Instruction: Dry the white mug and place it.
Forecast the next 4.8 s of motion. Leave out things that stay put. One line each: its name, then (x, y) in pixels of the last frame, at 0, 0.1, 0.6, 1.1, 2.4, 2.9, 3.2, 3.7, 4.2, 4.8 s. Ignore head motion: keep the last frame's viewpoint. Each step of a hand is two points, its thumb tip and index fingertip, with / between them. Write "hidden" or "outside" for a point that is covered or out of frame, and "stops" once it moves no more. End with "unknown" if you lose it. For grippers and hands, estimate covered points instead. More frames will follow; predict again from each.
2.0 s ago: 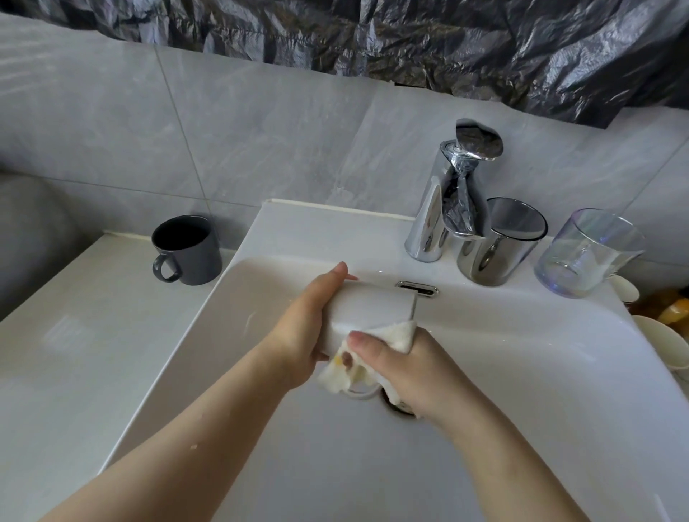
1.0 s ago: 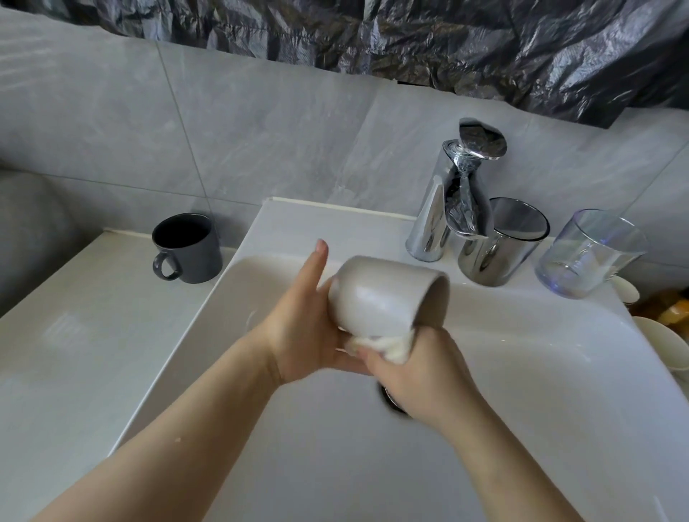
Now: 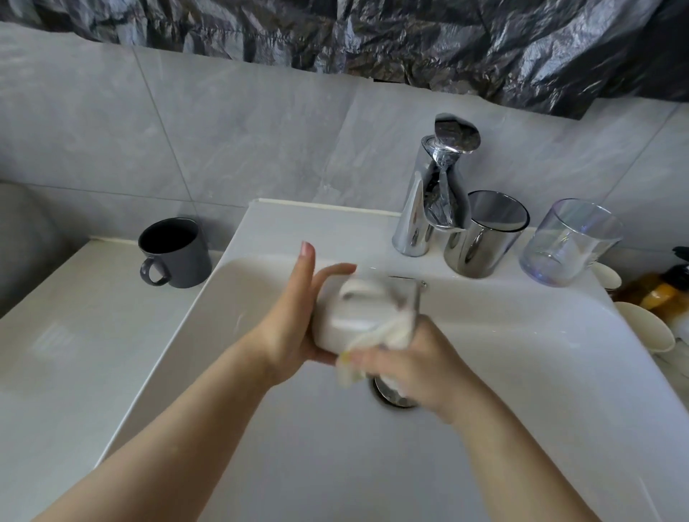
white ceramic mug: (365, 313) (356, 325) (361, 319) (376, 299) (360, 365) (361, 278) (375, 281) (380, 277) (331, 276) (78, 274)
cream cloth with colored dots: (379, 344) (358, 356) (373, 371) (375, 346) (402, 334) (391, 306) (383, 362) (407, 349) (367, 350) (100, 314)
left hand: (314, 237)/(366, 267) (320, 252)/(361, 286) (338, 265)/(352, 268) (355, 261)/(356, 243) (344, 277)/(319, 318) (308, 241)/(300, 281) (305, 242)/(316, 291) (335, 266)/(327, 298) (287, 253)/(279, 282) outside
right hand: (345, 354)/(350, 352) (332, 378)/(353, 371) (359, 357)/(363, 384) (352, 328)/(344, 331) (366, 295)/(370, 333) (439, 274)/(385, 269) (387, 289)/(342, 284) (400, 303)/(412, 309) (359, 327)/(353, 329) (122, 265)/(99, 288)

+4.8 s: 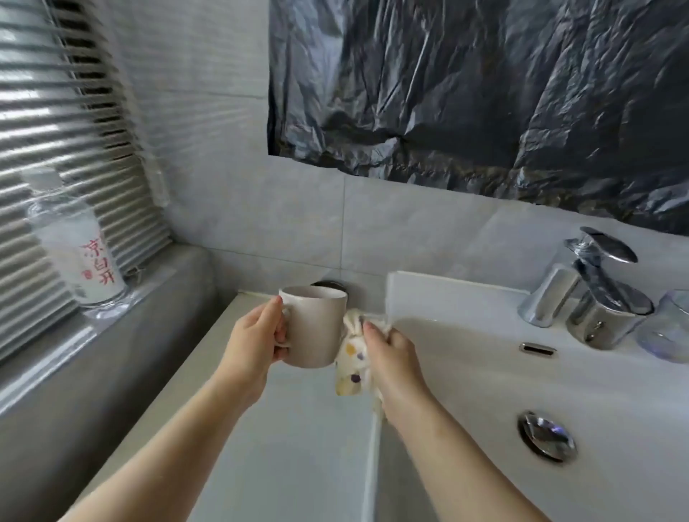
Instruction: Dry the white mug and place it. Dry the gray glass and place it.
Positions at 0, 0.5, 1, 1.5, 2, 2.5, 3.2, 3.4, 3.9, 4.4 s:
white ceramic mug: (312, 325) (273, 321) (282, 308) stops
gray tinted glass: (607, 319) (607, 319) (607, 319) (607, 319) (607, 319) (607, 319) (599, 308) (605, 309) (590, 364) (593, 398)
cream cloth with colored dots: (354, 357) (319, 356) (324, 356) (321, 351) (448, 382) outside (677, 433) (661, 436) stops
left hand: (277, 296)/(274, 326) (249, 311)/(245, 328) (262, 314)/(267, 325) (263, 307)/(267, 308) (388, 313)/(398, 320) (635, 404)/(649, 415) (642, 334)/(587, 316) (639, 327)/(612, 318) (614, 400)/(585, 356) (631, 434)/(573, 379)
right hand: (365, 322)/(357, 338) (333, 324)/(321, 331) (338, 329)/(326, 336) (336, 320)/(323, 325) (468, 338)/(453, 344) outside outside/(668, 398) (675, 406)/(653, 406) (669, 400)/(638, 402) (660, 400)/(650, 406)

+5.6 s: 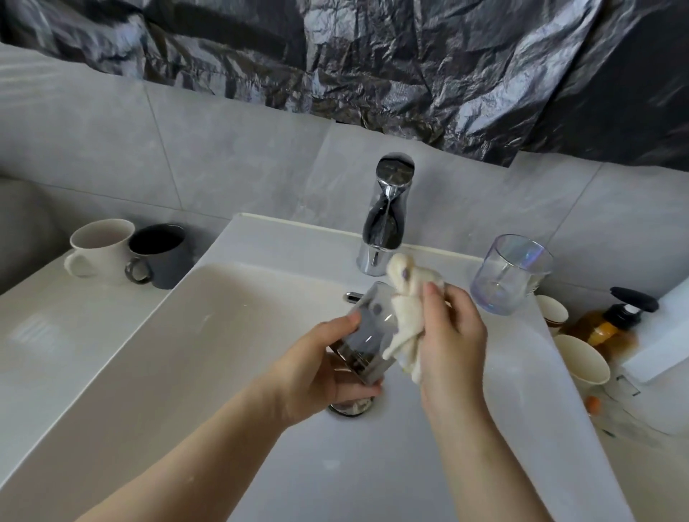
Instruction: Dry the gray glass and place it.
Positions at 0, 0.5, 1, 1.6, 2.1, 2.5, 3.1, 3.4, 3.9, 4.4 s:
gray tinted glass: (369, 334) (363, 327) (356, 322) (382, 344) (391, 349) (397, 347) (380, 346) (378, 345) (382, 344) (372, 344)
cream cloth with colored dots: (408, 312) (407, 336) (357, 326) (405, 368) (417, 368) (422, 381) (400, 381) (395, 367) (401, 379) (394, 366)
left hand: (373, 325)/(374, 333) (367, 331)/(379, 332) (346, 282)/(379, 305) (371, 294)/(392, 307) (381, 300)/(404, 314) (378, 300)/(410, 323) (383, 298)/(391, 317) (371, 291)/(388, 315) (368, 290)/(403, 321) (394, 313)/(386, 310)
right hand: (428, 282)/(417, 294) (416, 306)/(401, 310) (352, 332)/(367, 292) (414, 310)/(401, 304) (429, 301)/(412, 295) (424, 298)/(386, 287) (411, 301)/(380, 298) (412, 302)/(401, 292) (423, 299)/(389, 304) (414, 300)/(377, 305)

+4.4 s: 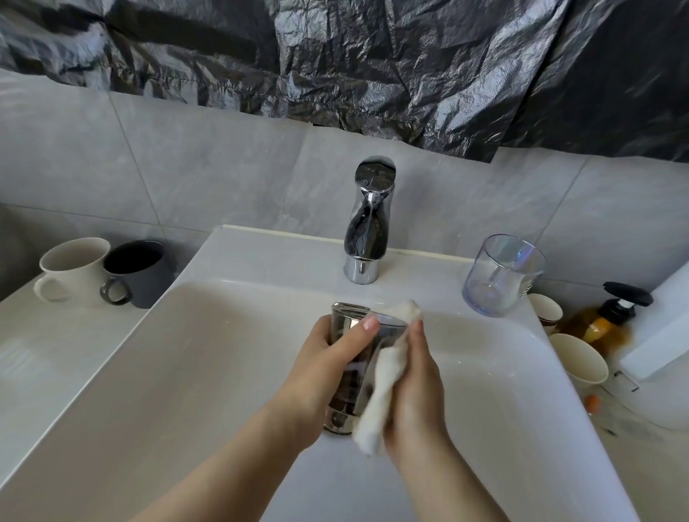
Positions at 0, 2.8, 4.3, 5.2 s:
gray tinted glass: (361, 358) (353, 348) (348, 347) (361, 335)
cream cloth with colored dots: (384, 380) (386, 383) (388, 426) (365, 406)
left hand: (380, 326)/(374, 320) (377, 371)/(368, 309) (338, 304)/(357, 327) (341, 292)/(360, 299)
right hand: (402, 310)/(364, 315) (403, 314)/(382, 321) (329, 380)/(351, 334) (335, 362)/(329, 336)

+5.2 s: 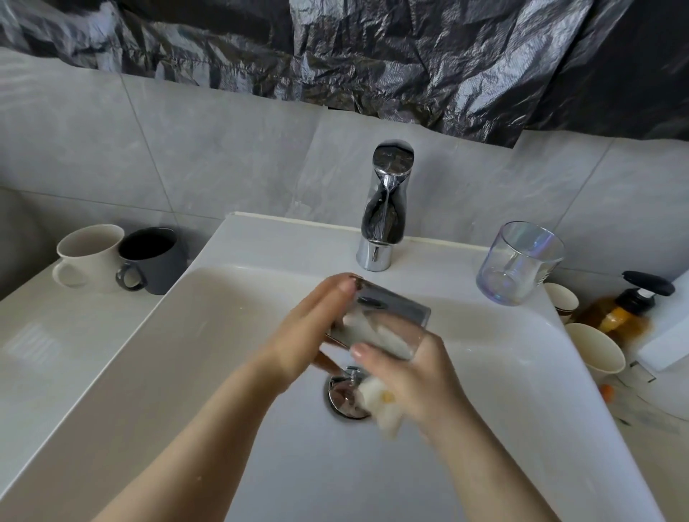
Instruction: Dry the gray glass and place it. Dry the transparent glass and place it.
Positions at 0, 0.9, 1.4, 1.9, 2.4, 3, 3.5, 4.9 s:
gray tinted glass: (377, 321) (380, 336) (385, 336) (389, 332) (369, 323) (340, 309) (236, 302) (73, 312)
cream cloth with colored dots: (381, 391) (400, 424) (406, 416) (421, 406) (428, 349) (396, 368) (303, 356) (88, 353)
left hand: (357, 277)/(375, 285) (350, 293)/(378, 283) (363, 299)/(379, 281) (368, 309)/(385, 280) (360, 311)/(362, 320) (357, 321)/(352, 307) (257, 330)/(226, 285) (81, 341)/(66, 297)
right hand: (350, 347)/(345, 321) (359, 358)/(348, 316) (378, 345)/(355, 319) (390, 325)/(358, 314) (453, 289)/(422, 298) (384, 332)/(376, 334) (306, 309)/(291, 312) (103, 323)/(86, 316)

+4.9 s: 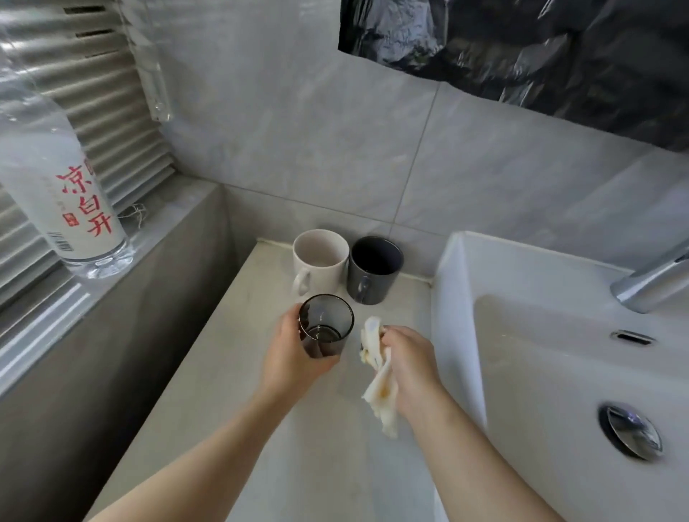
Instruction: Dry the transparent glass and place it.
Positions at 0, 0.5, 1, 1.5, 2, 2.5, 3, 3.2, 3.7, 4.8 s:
transparent iridescent glass: outside outside outside outside outside outside (630, 370) (631, 373) (642, 385) (663, 394)
cream cloth with colored dots: (379, 375) (425, 363) outside outside outside outside outside outside outside outside
left hand: (342, 356)/(310, 307) (357, 298)/(345, 269) outside outside outside outside (623, 385)/(649, 362) (644, 384)/(683, 339) outside/(669, 372) outside
right hand: (380, 344)/(369, 337) (417, 319)/(411, 322) outside outside outside outside outside outside outside outside

